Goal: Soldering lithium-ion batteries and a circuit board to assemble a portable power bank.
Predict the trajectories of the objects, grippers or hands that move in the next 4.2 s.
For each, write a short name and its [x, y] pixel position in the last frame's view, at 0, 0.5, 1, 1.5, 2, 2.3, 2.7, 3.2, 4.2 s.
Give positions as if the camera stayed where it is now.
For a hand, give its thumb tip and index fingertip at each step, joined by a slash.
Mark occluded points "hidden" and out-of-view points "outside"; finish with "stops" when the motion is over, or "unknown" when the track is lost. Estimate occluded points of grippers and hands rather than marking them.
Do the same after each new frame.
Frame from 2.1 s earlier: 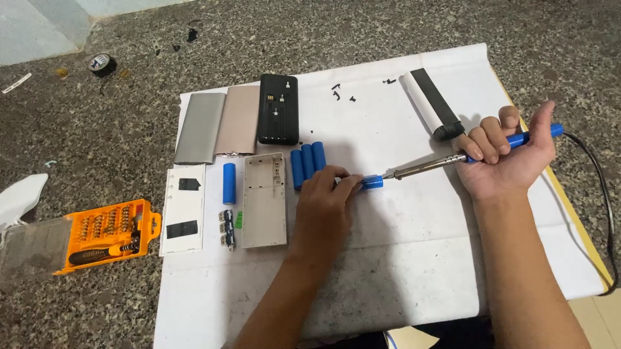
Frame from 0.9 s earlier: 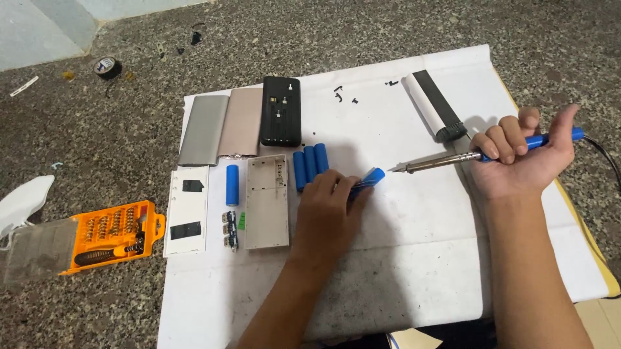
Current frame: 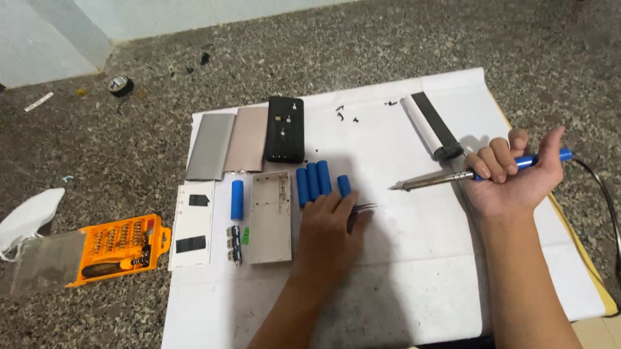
blue-handled soldering iron: [476, 174] [472, 176] [466, 178] [465, 178] [465, 180] stops
blue cylindrical battery: [346, 192] [337, 182] stops
blue cylindrical battery: [237, 200] [237, 200] [237, 200] [237, 198] [233, 188] [357, 209] [375, 219] [367, 212] [367, 222]
metal tweezers: [356, 208] [351, 201] [348, 199] [212, 184] [210, 172] [354, 203] [363, 222] [362, 223] [359, 226]
left hand: [371, 216]/[355, 191] [355, 208]/[348, 185] [349, 201]/[345, 195] [239, 192]/[219, 197] [238, 189]/[221, 190] [354, 216]/[354, 205] [376, 228]/[375, 210] [373, 221]/[357, 227] [373, 231]/[366, 222]
right hand: [560, 128]/[519, 152] [552, 126]/[512, 153] [538, 125]/[504, 153] [525, 125]/[502, 153] [525, 127]/[501, 154] [536, 129]/[510, 156] [543, 129]/[515, 156] [543, 128]/[512, 156] [540, 128]/[509, 156]

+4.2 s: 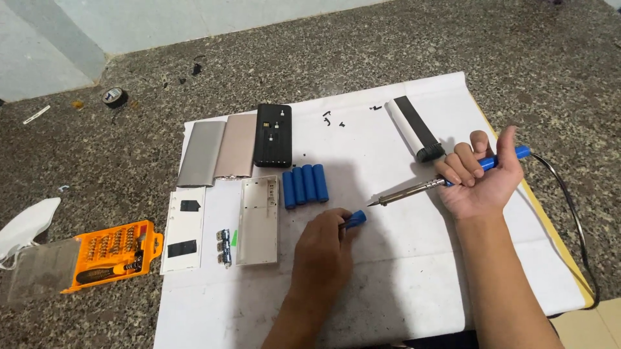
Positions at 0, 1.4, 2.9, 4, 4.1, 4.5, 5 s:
metal tweezers: [343, 226] [338, 221] [334, 223] [340, 217] [340, 217] [340, 215] [327, 214]
left hand: [356, 231]/[348, 222] [351, 226]/[345, 224] [341, 225]/[333, 221] [346, 217]/[339, 209] [347, 217]/[339, 209] [347, 218]/[341, 208] [344, 221]/[340, 203]
right hand: [510, 126]/[482, 154] [505, 128]/[480, 155] [497, 127]/[472, 156] stops

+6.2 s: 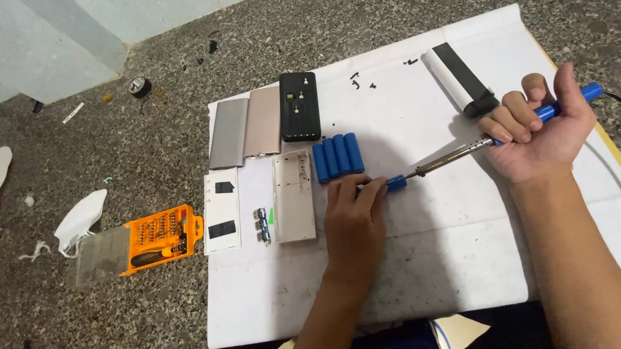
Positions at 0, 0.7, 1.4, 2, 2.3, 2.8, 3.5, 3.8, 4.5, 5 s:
right hand: [564, 63]/[539, 102] [562, 64]/[539, 101] [561, 65]/[539, 101] [566, 64]/[540, 103] [564, 63]/[539, 101] [564, 64]/[539, 102] [561, 67]/[546, 118] [558, 68]/[548, 119] [556, 68]/[546, 119] [548, 72]/[546, 118]

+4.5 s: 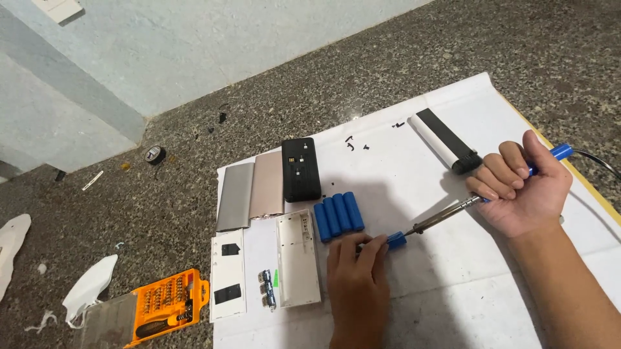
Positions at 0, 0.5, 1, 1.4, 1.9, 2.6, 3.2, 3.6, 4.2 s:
blue-handled soldering iron: [483, 197] [482, 197] [482, 198] [482, 198] [482, 197] [482, 197] [481, 197] [487, 174] [473, 157]
blue cylindrical battery: [389, 243] [389, 243] [389, 243] [389, 245] [391, 244] [391, 242] [393, 244] [395, 216] [386, 199]
metal tweezers: [363, 246] [363, 246] [363, 246] [363, 247] [375, 246] [392, 244] [390, 235] [393, 210] [386, 197]
left hand: [384, 248]/[380, 233] [385, 248]/[380, 233] [384, 249]/[382, 234] [384, 249]/[380, 235] [389, 248]/[384, 240] [379, 255]/[390, 249] [391, 267]/[387, 253] [363, 235]/[383, 229] [371, 210]/[378, 209]
right hand: [525, 134]/[526, 177] [518, 137]/[526, 177] [521, 136]/[526, 177] [521, 137]/[526, 177] [520, 138]/[526, 177] [519, 137]/[525, 176] [519, 135]/[524, 174] [524, 115]/[533, 152] [504, 101]/[512, 137]

